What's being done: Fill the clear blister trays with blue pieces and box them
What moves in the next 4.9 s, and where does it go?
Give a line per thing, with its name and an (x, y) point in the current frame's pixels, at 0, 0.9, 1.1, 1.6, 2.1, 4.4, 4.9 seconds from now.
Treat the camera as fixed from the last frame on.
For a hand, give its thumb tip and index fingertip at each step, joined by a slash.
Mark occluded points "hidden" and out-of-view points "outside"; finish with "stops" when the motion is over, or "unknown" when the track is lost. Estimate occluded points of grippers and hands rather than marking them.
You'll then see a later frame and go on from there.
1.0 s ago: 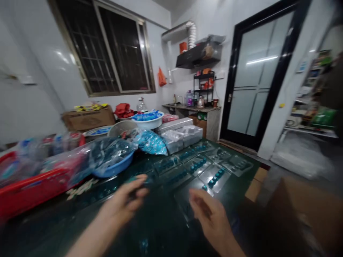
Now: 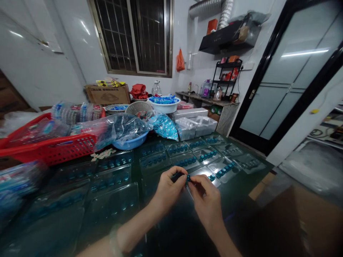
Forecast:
handful of blue pieces: (176, 177) (176, 175) (176, 183) (176, 183) (177, 188) (185, 166) (187, 164)
small translucent blue piece: (188, 178) (187, 176) (187, 178) (189, 186) (192, 190) (219, 139) hidden
left hand: (189, 175)/(188, 175) (186, 173)/(188, 170) (184, 173)/(188, 171) (189, 184)/(187, 183) (190, 189)/(188, 195) (186, 157)/(189, 162) (192, 157)/(194, 157)
right hand: (193, 184)/(190, 181) (193, 179)/(189, 180) (194, 179)/(191, 182) (193, 186)/(192, 189) (195, 190)/(196, 194) (219, 136)/(220, 136) (201, 152)/(198, 147)

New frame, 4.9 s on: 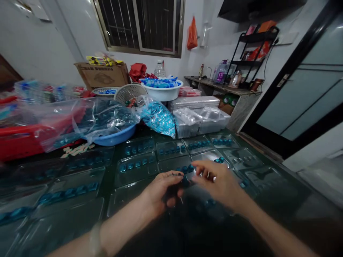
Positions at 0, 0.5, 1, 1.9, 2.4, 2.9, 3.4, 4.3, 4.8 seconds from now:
handful of blue pieces: (171, 191) (175, 206) (162, 207) (159, 208) (158, 207) (167, 201) (184, 209) (184, 189) (184, 180)
small translucent blue piece: hidden (193, 197) (183, 210) (179, 207) (177, 211) (185, 209) (203, 201) (235, 137) (232, 139)
left hand: (182, 178)/(185, 176) (187, 190)/(187, 191) (184, 213)/(183, 210) (174, 210)/(175, 216) (176, 210)/(174, 212) (185, 201)/(180, 197) (201, 196)/(202, 193) unknown
right hand: (197, 172)/(194, 160) (198, 200)/(197, 192) (185, 209)/(188, 202) (179, 216)/(181, 206) (182, 214)/(190, 204) (191, 222)/(188, 212) (209, 210)/(206, 205) (235, 136)/(235, 136) (231, 138)/(232, 137)

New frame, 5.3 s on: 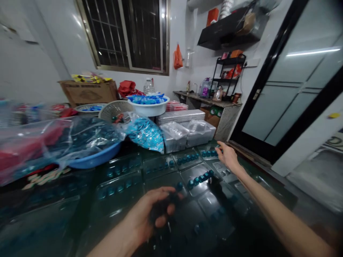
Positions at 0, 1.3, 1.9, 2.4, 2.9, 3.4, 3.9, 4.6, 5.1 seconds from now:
handful of blue pieces: (162, 207) outside outside outside outside (175, 250) (162, 242) (162, 232) (157, 239)
small translucent blue piece: (179, 187) (160, 251) outside outside outside (232, 177) (223, 172) (221, 172) hidden
left hand: (168, 194)/(173, 190) outside/(164, 249) outside outside (187, 249)/outside (189, 230)/(193, 221) (179, 210)/(180, 223) (173, 205)/(179, 209) (170, 215)/(170, 218)
right hand: (214, 152)/(214, 148) outside outside (172, 252)/(172, 255) outside (234, 180)/(233, 177) (224, 170)/(225, 169) (220, 168)/(224, 170) (219, 171)/(218, 168)

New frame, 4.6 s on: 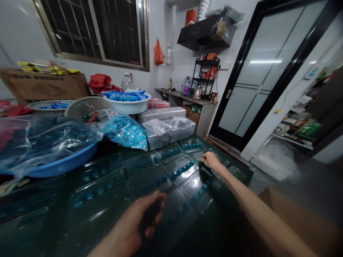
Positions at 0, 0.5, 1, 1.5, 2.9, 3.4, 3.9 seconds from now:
handful of blue pieces: (150, 216) (145, 221) (135, 236) outside hidden (123, 233) (125, 233)
small translucent blue piece: hidden (159, 199) (148, 217) (138, 232) (140, 230) (148, 223) (149, 230)
left hand: (159, 192)/(165, 195) (156, 199)/(157, 202) (147, 207)/(151, 212) (136, 219)/(144, 235) (145, 211)/(149, 228) (144, 220)/(149, 227) (147, 223)/(147, 228)
right hand: (200, 158)/(203, 159) (199, 160)/(199, 157) (152, 226)/(146, 219) (143, 239)/(140, 233) (147, 233)/(145, 240) (157, 219)/(157, 215) (158, 222)/(158, 217)

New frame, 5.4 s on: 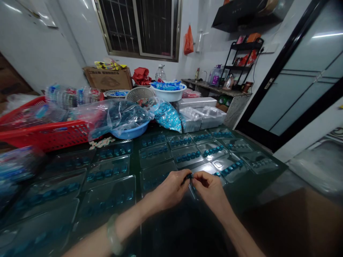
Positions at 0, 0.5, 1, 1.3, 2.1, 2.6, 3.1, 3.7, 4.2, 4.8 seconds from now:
handful of blue pieces: (183, 181) (182, 177) (181, 176) (180, 177) (182, 176) (176, 182) (175, 185) (162, 172) (168, 181) (158, 175)
small translucent blue piece: (190, 176) (192, 174) (190, 174) (189, 179) (190, 173) (184, 179) (185, 184) (168, 168) (177, 180) (166, 176)
left hand: (191, 180)/(198, 179) (193, 177)/(198, 177) (189, 175)/(194, 178) (188, 176)/(194, 179) (189, 175)/(195, 179) (181, 180)/(184, 190) (180, 183)/(181, 194) (167, 169)/(170, 178) (173, 179)/(181, 178) (167, 174)/(171, 175)
right hand: (193, 179)/(192, 180) (196, 176)/(197, 179) (192, 179)/(193, 178) (193, 178)/(195, 179) (192, 179)/(192, 173) (188, 180)/(186, 179) (191, 186)/(191, 185) (188, 188)/(183, 181) (181, 186)/(180, 188) (211, 213)/(210, 214)

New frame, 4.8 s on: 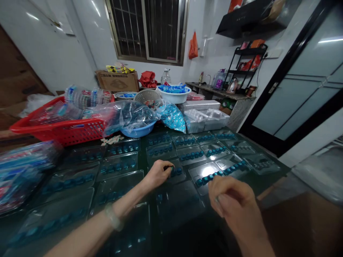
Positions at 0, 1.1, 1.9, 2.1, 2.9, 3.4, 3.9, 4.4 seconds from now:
handful of blue pieces: (166, 168) hidden (141, 176) (129, 177) (119, 172) (143, 171) (184, 176) (189, 167)
small translucent blue piece: hidden hidden (147, 169) (138, 169) (127, 160) (150, 157) (200, 162) (241, 144)
left hand: (174, 168)/(177, 169) (180, 177)/(187, 176) (146, 170)/(152, 166) (135, 169)/(142, 166) (128, 158)/(131, 158) (153, 155)/(154, 159) (192, 162)/(194, 167) (198, 155)/(198, 161)
right hand: (214, 195)/(214, 195) (189, 182)/(189, 186) (195, 160)/(192, 158) (180, 133)/(177, 133) (169, 125)/(170, 124) (155, 162)/(148, 156) (206, 164)/(205, 160) (243, 140)/(243, 141)

